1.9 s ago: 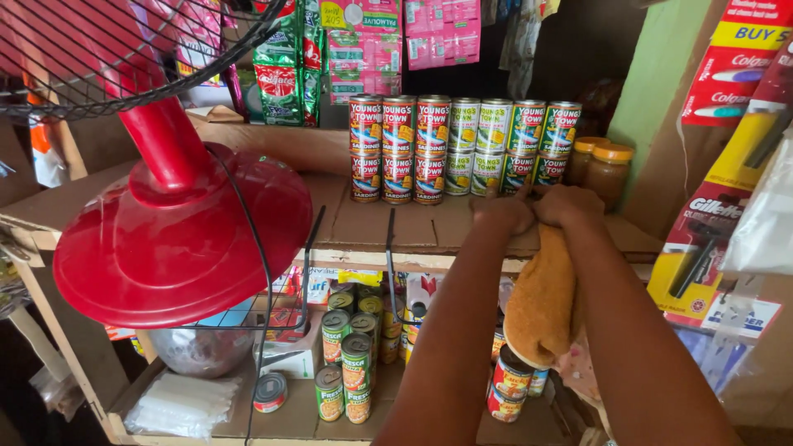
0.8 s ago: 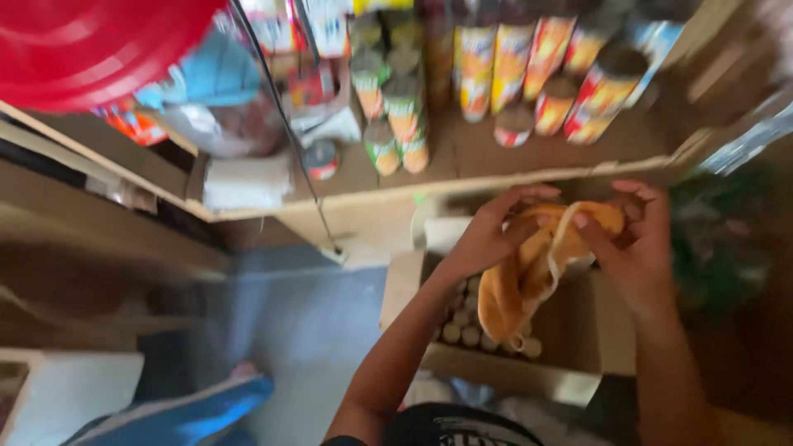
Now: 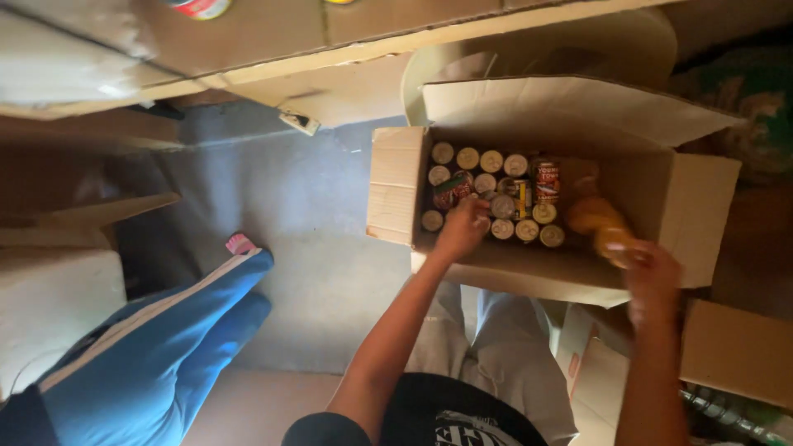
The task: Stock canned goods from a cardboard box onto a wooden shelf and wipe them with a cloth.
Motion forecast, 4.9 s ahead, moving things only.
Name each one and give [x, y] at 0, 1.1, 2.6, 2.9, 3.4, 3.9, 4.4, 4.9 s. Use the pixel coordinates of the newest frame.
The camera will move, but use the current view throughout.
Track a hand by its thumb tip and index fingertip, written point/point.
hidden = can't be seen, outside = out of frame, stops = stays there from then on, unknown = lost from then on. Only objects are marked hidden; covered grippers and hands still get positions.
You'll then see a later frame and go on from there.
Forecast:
orange cloth: [602, 228] [580, 220] [487, 264] [488, 258] [470, 298] [480, 300] [501, 265] [488, 270]
green Young's Town sardine can: [502, 206] [498, 219] [459, 244] [462, 241] [462, 246] [466, 260] [479, 243] [465, 249]
left hand: [485, 224]/[486, 207] [471, 197]/[495, 177] [457, 204]/[468, 205] [452, 205]/[484, 209] [429, 212]/[476, 199] [444, 226]/[475, 212] [460, 219]/[488, 210] [432, 213]/[472, 209]
right hand: [618, 250]/[621, 249] [593, 239]/[591, 237] [472, 248]/[473, 246] [475, 263]/[475, 266] [472, 280]/[471, 277] [472, 278]/[475, 278] [490, 248]/[493, 250] [484, 230]/[488, 226]

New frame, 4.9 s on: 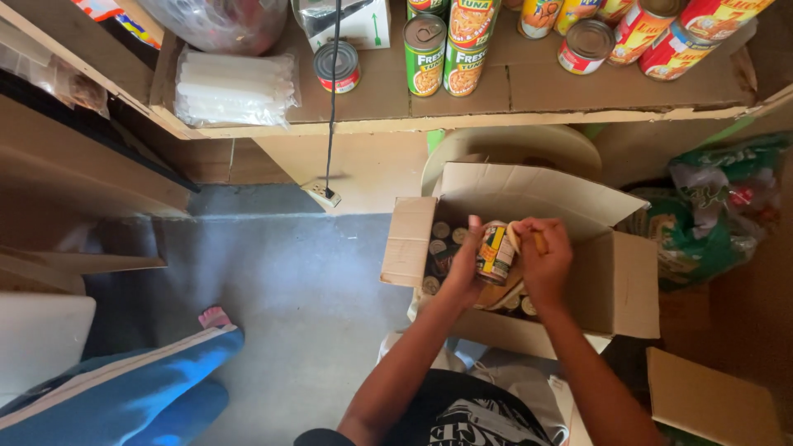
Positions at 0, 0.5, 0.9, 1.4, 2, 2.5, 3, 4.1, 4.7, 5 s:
orange cloth: [520, 258] [497, 260] [503, 245] [553, 242] [527, 256] [518, 261] [514, 261] hidden hidden hidden
green Young's Town sardine can: [496, 251] [478, 261] [476, 265] [492, 246] [498, 254] [492, 250] [491, 261] outside hidden outside
left hand: [472, 222]/[501, 222] [457, 240]/[485, 244] [461, 240]/[493, 244] [508, 259]/[499, 227] [513, 268]/[503, 234] [505, 262]/[497, 236] [502, 270]/[496, 246] outside outside outside
right hand: [519, 227]/[521, 226] [479, 259]/[484, 255] [477, 265]/[482, 260] [516, 248]/[519, 239] [514, 236]/[522, 231] [502, 264]/[522, 253] [506, 253]/[535, 250] outside unknown

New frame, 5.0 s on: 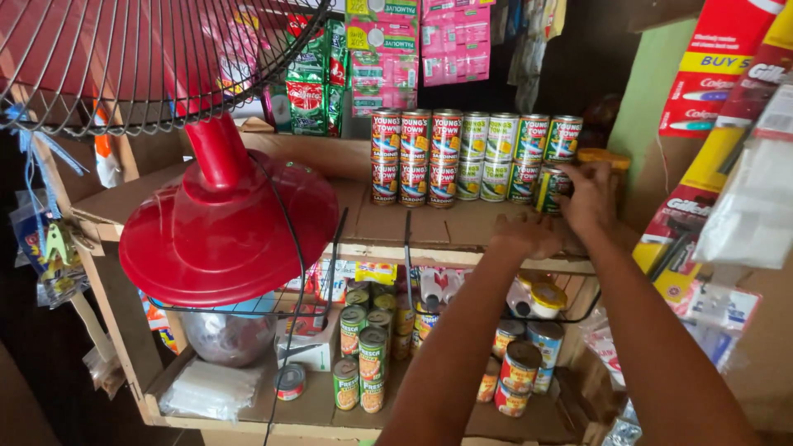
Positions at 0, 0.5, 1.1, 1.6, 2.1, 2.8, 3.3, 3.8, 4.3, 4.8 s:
green Young's Town sardine can: [554, 188] [561, 190] [563, 206] hidden hidden hidden hidden hidden hidden hidden
left hand: [563, 236]/[549, 214] [560, 235]/[552, 213] [575, 248]/[580, 218] outside outside outside outside outside outside outside
right hand: [553, 201]/[557, 167] [556, 191]/[576, 173] [606, 207]/[608, 191] outside outside outside outside outside outside outside

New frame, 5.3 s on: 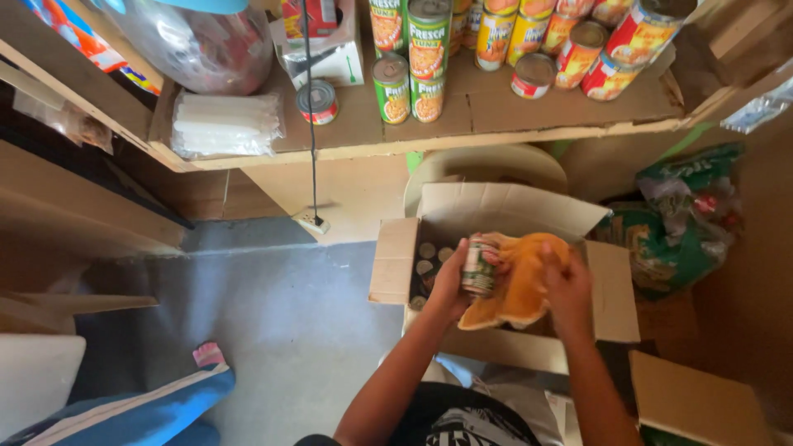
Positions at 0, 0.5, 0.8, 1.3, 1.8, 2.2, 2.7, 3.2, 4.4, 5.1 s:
orange cloth: [525, 280] [480, 252] [499, 244] [475, 256] [508, 243] [477, 247] [528, 257] [488, 247] [501, 250] [471, 254]
green Young's Town sardine can: [480, 265] [480, 267] [481, 269] [486, 279] [491, 289] [490, 279] [489, 267] [484, 282] [479, 276] [455, 264]
left hand: [462, 241]/[485, 236] [473, 237]/[491, 229] [467, 242]/[483, 245] [464, 248]/[486, 246] [494, 268]/[492, 263] [477, 263]/[488, 255] [478, 249]/[503, 263] [472, 259]/[495, 267] [465, 247]/[485, 245] [436, 252]/[458, 248]
right hand: [543, 252]/[539, 262] [471, 251]/[478, 224] [497, 235]/[498, 231] [465, 263]/[482, 233] [525, 222]/[521, 235] [479, 262]/[478, 251] [522, 218]/[516, 232] [509, 231]/[503, 225] [465, 279]/[470, 250] [494, 274]/[485, 247]

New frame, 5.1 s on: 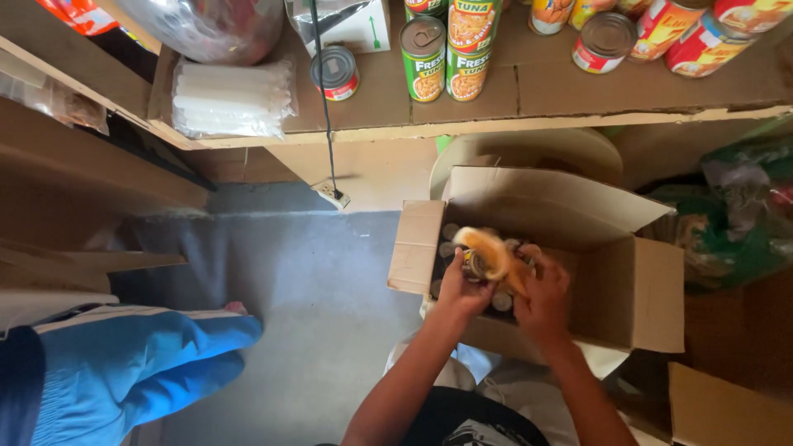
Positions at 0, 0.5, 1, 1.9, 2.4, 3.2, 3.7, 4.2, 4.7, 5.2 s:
orange cloth: [496, 258] [493, 262] [493, 262] [493, 262] [493, 262] [493, 262] [493, 262] [493, 262] [487, 218] [616, 268]
green Young's Town sardine can: [477, 265] [466, 225] outside hidden hidden hidden hidden hidden hidden hidden
left hand: [457, 249]/[482, 246] [488, 239]/[463, 200] unknown
right hand: [520, 289]/[514, 259] [537, 262]/[555, 238] outside unknown

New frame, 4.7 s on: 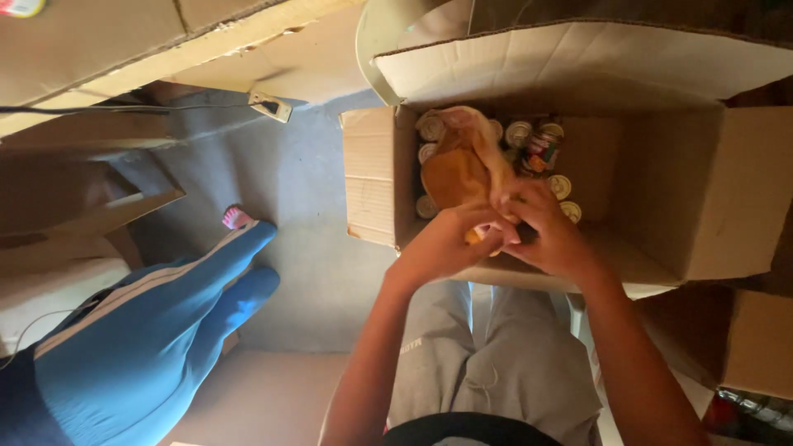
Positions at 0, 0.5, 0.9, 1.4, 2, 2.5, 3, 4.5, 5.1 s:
orange cloth: [465, 173] [680, 232] [610, 223] [705, 301] [669, 305] [622, 305] [687, 404] outside outside
red Young's Town sardine can: [539, 151] [539, 151] [551, 167] [581, 244] [624, 296] [582, 262] [633, 284] [653, 374] [637, 334]
left hand: [500, 239]/[510, 238] [546, 170]/[533, 145] [570, 172]/[553, 139] [561, 216]/[622, 198] [633, 293]/[655, 234] [567, 266]/[627, 239] [635, 311]/[693, 285] outside/[787, 421] [618, 434]/[667, 352]
right hand: [503, 245]/[498, 210] [734, 223]/[725, 205] [627, 233]/[628, 225] [768, 313]/[745, 269] [663, 309]/[661, 281] [629, 331]/[626, 312] [717, 418]/[706, 408] outside outside

